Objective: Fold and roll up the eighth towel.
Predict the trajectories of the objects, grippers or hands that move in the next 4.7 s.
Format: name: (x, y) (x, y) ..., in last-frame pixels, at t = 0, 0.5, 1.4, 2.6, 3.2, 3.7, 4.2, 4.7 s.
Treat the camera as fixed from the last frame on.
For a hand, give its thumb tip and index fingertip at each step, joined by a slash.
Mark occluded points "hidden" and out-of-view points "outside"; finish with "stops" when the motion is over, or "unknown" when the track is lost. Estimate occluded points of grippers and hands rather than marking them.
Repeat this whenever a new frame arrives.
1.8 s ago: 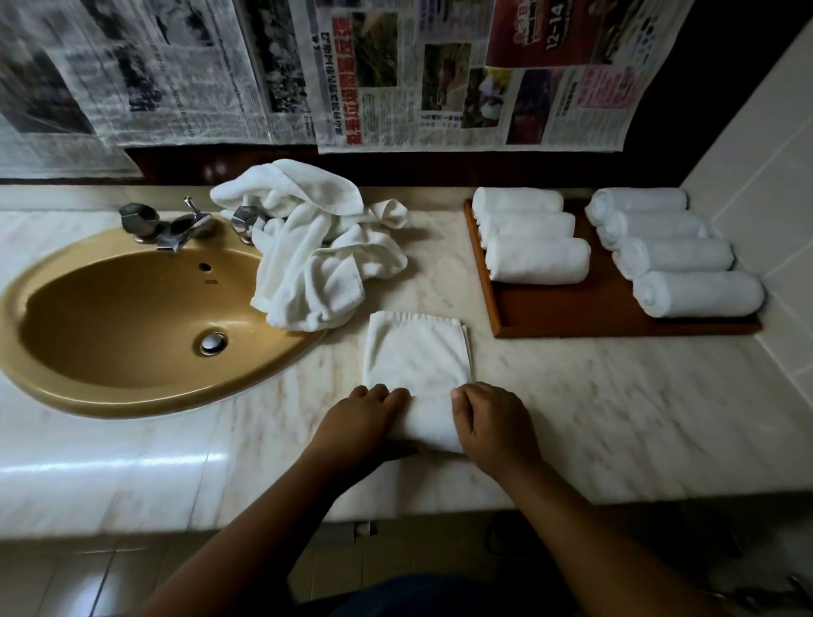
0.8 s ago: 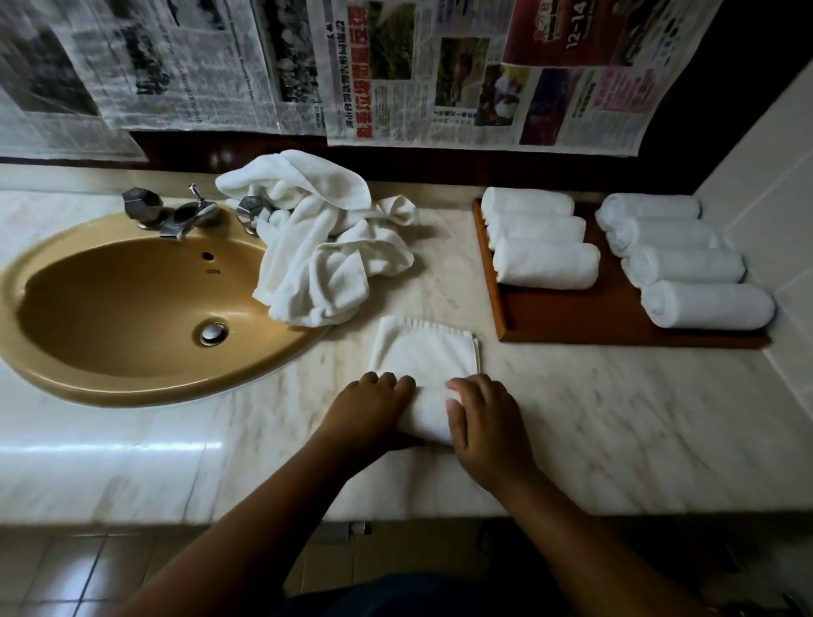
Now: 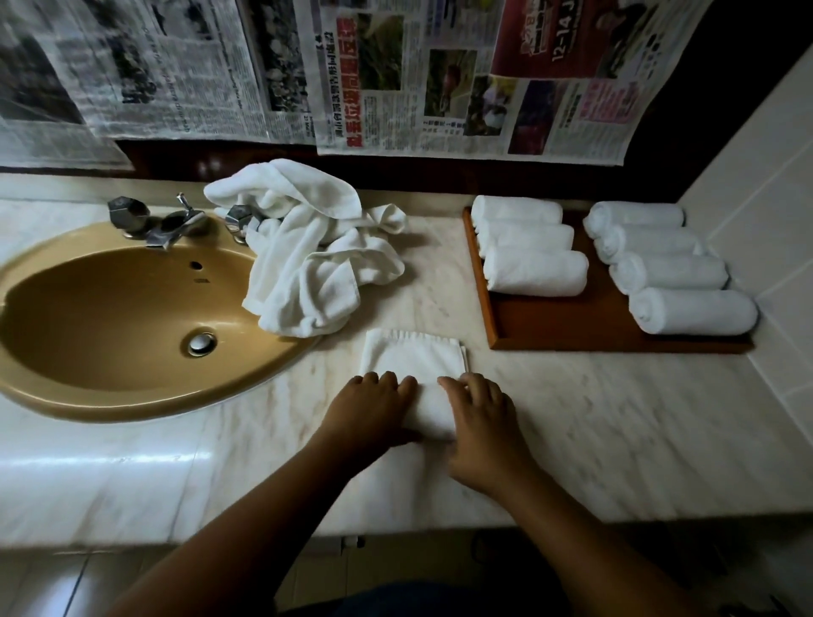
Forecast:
white hand towel: (422, 392) (420, 396) (417, 407) (407, 395) (454, 314) (568, 287) (548, 298) (548, 308)
left hand: (417, 436)/(402, 384) (423, 441)/(408, 385) (415, 456)/(403, 394) (396, 394)/(392, 418) (452, 273)/(435, 278) (554, 268)/(533, 257) (531, 297)/(504, 267) (414, 374)/(409, 356)
right hand: (446, 444)/(441, 379) (441, 444)/(441, 390) (442, 460)/(438, 401) (418, 419)/(436, 389) (496, 334)/(458, 346) (608, 294)/(588, 275) (581, 303)/(584, 282) (541, 362)/(561, 334)

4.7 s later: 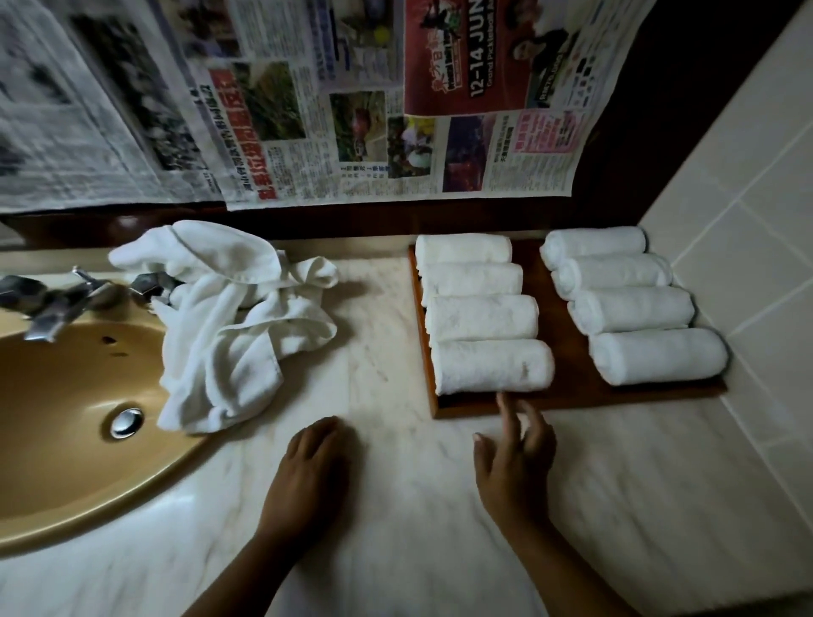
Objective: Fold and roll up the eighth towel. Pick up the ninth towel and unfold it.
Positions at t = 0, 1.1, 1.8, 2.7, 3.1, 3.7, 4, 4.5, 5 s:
white hand towel: (241, 356) (244, 359) (298, 417) (303, 410) (297, 397) (272, 410) (270, 432) (286, 402) outside
left hand: (341, 464)/(341, 436) (200, 419)/(169, 406) (303, 516)/(299, 518) (269, 514)/(279, 487) (253, 461)/(257, 444) (157, 387)/(181, 406) (231, 394)/(201, 386) (212, 363)/(228, 373) unknown
right hand: (487, 434)/(507, 401) (333, 548)/(328, 487) (328, 536)/(346, 452) (335, 512)/(328, 501) (347, 452)/(343, 430) (328, 463)/(331, 442) (306, 494)/(302, 489) (283, 349)/(273, 339) unknown

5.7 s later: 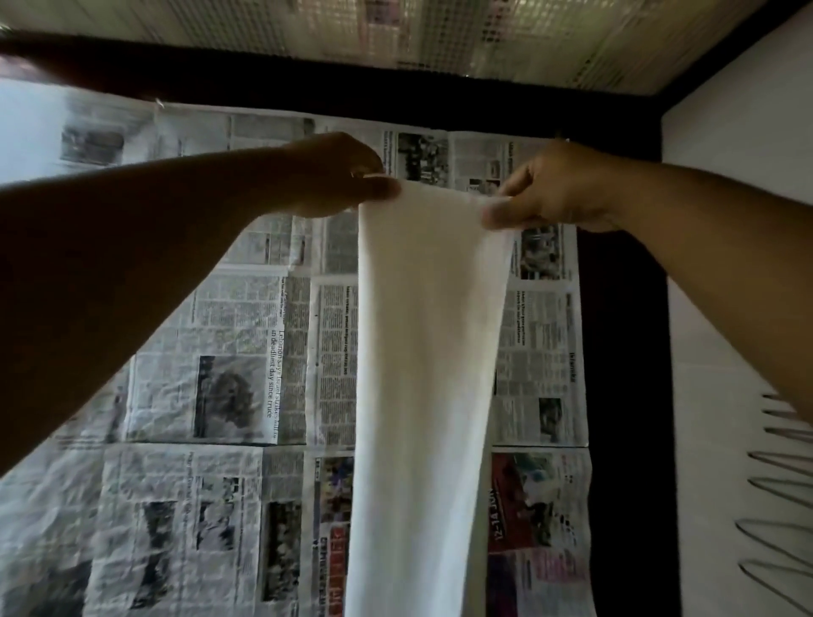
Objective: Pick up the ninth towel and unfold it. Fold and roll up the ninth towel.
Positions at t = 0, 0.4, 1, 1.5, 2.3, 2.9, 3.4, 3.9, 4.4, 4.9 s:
white hand towel: (419, 426) (427, 439) (469, 431) (411, 494) outside outside outside outside outside outside
left hand: (398, 184)/(376, 201) (415, 194)/(379, 209) (402, 178)/(380, 233) (365, 299)/(368, 288) outside outside outside outside outside unknown
right hand: (478, 228)/(483, 223) (479, 226)/(490, 239) (556, 228)/(557, 245) (464, 304)/(479, 315) outside outside outside outside outside outside

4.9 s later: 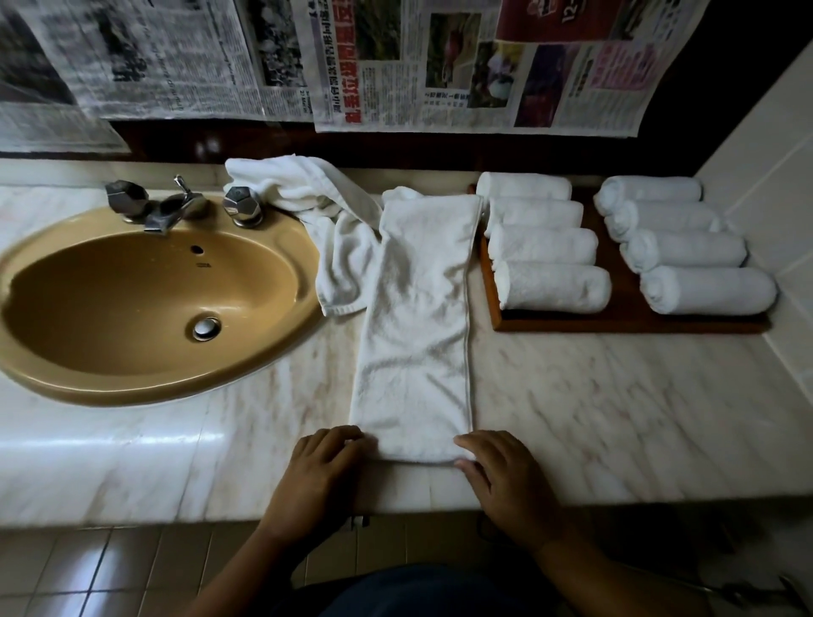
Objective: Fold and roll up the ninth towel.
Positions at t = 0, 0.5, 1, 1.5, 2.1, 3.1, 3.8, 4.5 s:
white hand towel: (418, 328) (420, 335) (421, 337) (424, 341) (427, 339) (430, 337) (433, 336) (436, 341)
left hand: (371, 502)/(372, 444) (361, 449)/(365, 440) (367, 487)/(364, 436) (369, 477)/(368, 444) (375, 432)/(375, 424) (382, 408)/(374, 409) (380, 438)/(383, 417) (395, 403)/(374, 429)
right hand: (459, 457)/(460, 436) (447, 444)/(458, 447) (459, 452)/(457, 438) (459, 428)/(468, 434) (455, 463)/(455, 431) (446, 454)/(458, 426) (467, 416)/(470, 410) (473, 416)/(472, 409)

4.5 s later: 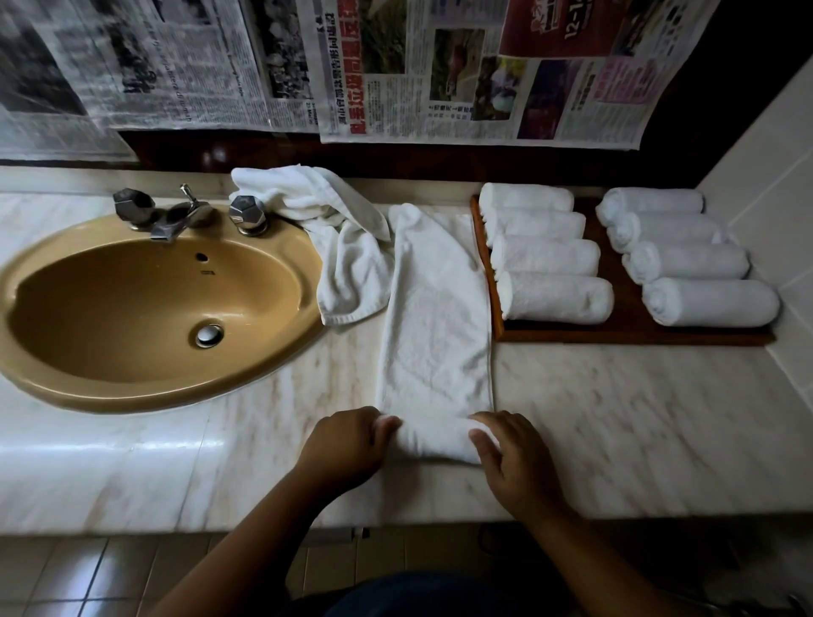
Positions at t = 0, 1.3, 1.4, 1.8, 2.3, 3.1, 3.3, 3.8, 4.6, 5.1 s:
white hand towel: (438, 351) (436, 359) (436, 358) (434, 362) (432, 365) (433, 369) (433, 367) (431, 370) (433, 375) (433, 378)
left hand: (397, 413)/(376, 439) (399, 417)/(393, 427) (398, 411)/(394, 427) (389, 397)/(381, 423) (396, 451)/(385, 421) (398, 456)/(379, 427) (403, 453)/(381, 428) (388, 397)/(376, 430) (410, 422)/(391, 424) (404, 391)/(389, 404)
right hand: (475, 427)/(474, 420) (463, 443)/(480, 436) (466, 435)/(479, 435) (470, 431)/(466, 422) (476, 416)/(467, 418) (456, 451)/(455, 419) (458, 432)/(457, 412) (460, 423)/(462, 415) (467, 396)/(471, 411) (455, 423)/(460, 417)

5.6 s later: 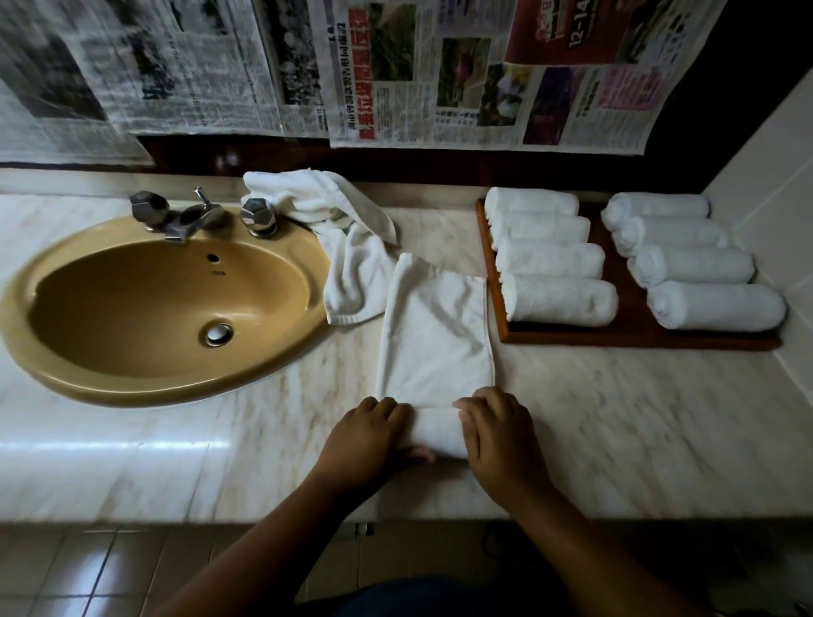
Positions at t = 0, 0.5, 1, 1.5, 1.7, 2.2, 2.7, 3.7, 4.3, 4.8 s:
white hand towel: (436, 379) (441, 388) (436, 399) (434, 399) (433, 399) (428, 402) (408, 433) (427, 430) (429, 450) (432, 453)
left hand: (438, 451)/(403, 421) (447, 455)/(412, 417) (423, 405)/(405, 429) (427, 441)/(411, 423) (419, 412)/(406, 425) (402, 412)/(392, 396) (345, 369)/(352, 407) (355, 386)/(338, 356) (397, 437)/(368, 413) (387, 430)/(397, 415)
right hand: (466, 409)/(462, 408) (474, 414)/(471, 425) (467, 429)/(462, 420) (472, 398)/(472, 425) (461, 421)/(459, 413) (443, 468)/(453, 414) (444, 497)/(434, 435) (461, 432)/(489, 381) (471, 422)/(468, 358) (468, 422)/(466, 358)

